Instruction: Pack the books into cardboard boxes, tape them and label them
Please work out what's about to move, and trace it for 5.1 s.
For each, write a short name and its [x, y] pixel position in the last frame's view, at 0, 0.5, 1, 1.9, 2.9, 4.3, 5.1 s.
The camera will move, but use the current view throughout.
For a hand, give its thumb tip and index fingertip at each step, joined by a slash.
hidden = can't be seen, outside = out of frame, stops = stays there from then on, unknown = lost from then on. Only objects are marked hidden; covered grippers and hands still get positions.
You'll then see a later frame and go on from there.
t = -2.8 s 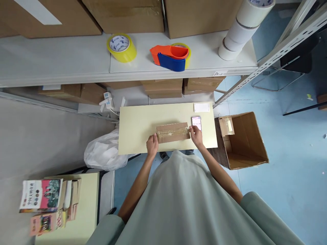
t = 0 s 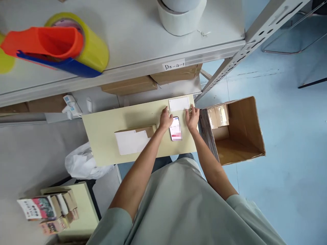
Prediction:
white adhesive label: [179, 103] [179, 103] [178, 103] [179, 104] [179, 103] hidden [173, 149]
left hand: [172, 114]/[170, 105] [171, 112]/[169, 104] [171, 108]/[167, 103] [170, 106]/[171, 107] unknown
right hand: [187, 110]/[190, 104] [184, 111]/[187, 104] [184, 111]/[186, 104] [187, 107]/[189, 103] [173, 107]/[172, 106] [169, 100]/[171, 105] [180, 144]/[189, 147]

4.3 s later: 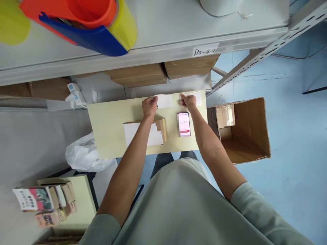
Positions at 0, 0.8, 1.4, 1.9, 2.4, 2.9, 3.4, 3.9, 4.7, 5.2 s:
white adhesive label: hidden [188, 141] [200, 155] [211, 168] [210, 175] [207, 174] [195, 157] [203, 179] [202, 177] [177, 183]
right hand: [180, 94]/[182, 100] [197, 137]/[203, 142] [215, 150]/[217, 152] [223, 168]/[220, 163] [223, 174]/[222, 168] [221, 172]/[217, 165] [203, 158]/[203, 154] [214, 176]/[213, 168] [211, 165]/[208, 165] [176, 199]/[174, 193]

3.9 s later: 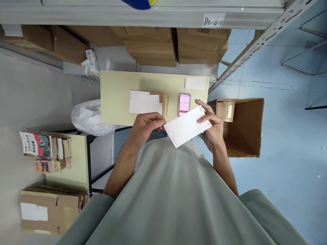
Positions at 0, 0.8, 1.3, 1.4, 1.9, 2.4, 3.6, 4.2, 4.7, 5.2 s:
white adhesive label: [188, 127] [187, 125] [166, 121] [158, 131] [101, 125] [63, 128] [67, 117] [99, 112] [129, 108] [136, 110]
left hand: [163, 122]/[164, 127] [167, 124]/[166, 129] [159, 130]/[160, 135] [154, 131]/[155, 136] [95, 131]/[98, 136] [47, 129]/[49, 134] unknown
right hand: [197, 123]/[199, 125] [197, 119]/[195, 121] [162, 133]/[161, 132] [155, 134]/[156, 132] [98, 131]/[99, 131] [56, 128]/[63, 132] [57, 117]/[66, 121] [94, 112]/[102, 115] [133, 110]/[140, 112] [151, 110]/[154, 114]

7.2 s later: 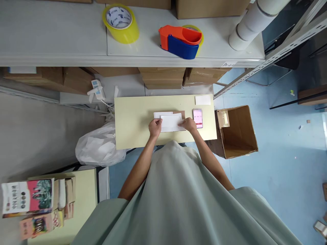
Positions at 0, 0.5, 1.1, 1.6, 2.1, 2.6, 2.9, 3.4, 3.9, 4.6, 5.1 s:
small taped cardboard box: [169, 121] [169, 121] [169, 121] [169, 121] [169, 121] [169, 121] [170, 125] [185, 151] [222, 146] [251, 126] [247, 115]
white adhesive label: [172, 122] [170, 122] [169, 122] [168, 123] [168, 123] [168, 123] [169, 126] [184, 141] [220, 137] [250, 125] hidden
left hand: [161, 119]/[162, 120] [161, 119]/[162, 121] [161, 122]/[160, 119] [161, 127]/[156, 120] [161, 127]/[154, 121] [161, 126]/[151, 121] [164, 131]/[158, 130] [176, 155]/[173, 152] [214, 155]/[207, 147] [246, 126]/[245, 120] [242, 119]/[240, 114]
right hand: [179, 125]/[182, 125] [169, 125]/[172, 126] [164, 121]/[167, 123] [159, 115]/[165, 120] [176, 124]/[179, 128] [179, 115]/[182, 116] [181, 131]/[183, 125] [199, 152]/[198, 145] [233, 149]/[229, 144] [251, 135]/[247, 135] [239, 129]/[237, 130]

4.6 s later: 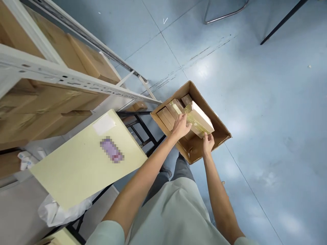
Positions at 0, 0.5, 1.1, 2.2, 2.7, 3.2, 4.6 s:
small taped cardboard box: [199, 120] [192, 102] [186, 114] hidden hidden hidden hidden
left hand: [191, 124]/[189, 114] [189, 112]/[186, 103] [182, 151]/[182, 142] outside outside outside outside
right hand: [206, 133]/[206, 130] [198, 120]/[202, 120] [195, 140]/[196, 137] outside outside outside outside

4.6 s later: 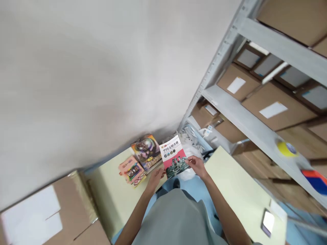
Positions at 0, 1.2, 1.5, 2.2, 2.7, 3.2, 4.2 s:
white and pink book: [174, 157] [261, 172] [268, 174] [271, 185] [278, 188] [260, 182] [271, 183]
left hand: [165, 166]/[167, 169] [269, 183]/[257, 177] [285, 190]/[270, 182] [276, 184]/[260, 175] [289, 192]/[276, 188] [271, 189]/[266, 186] [280, 185]/[269, 175]
right hand: [186, 161]/[187, 162] [287, 196]/[275, 194] [289, 195]/[280, 186] [316, 202]/[290, 193] [321, 204]/[296, 193] [277, 192]/[263, 181] [310, 198]/[288, 187]

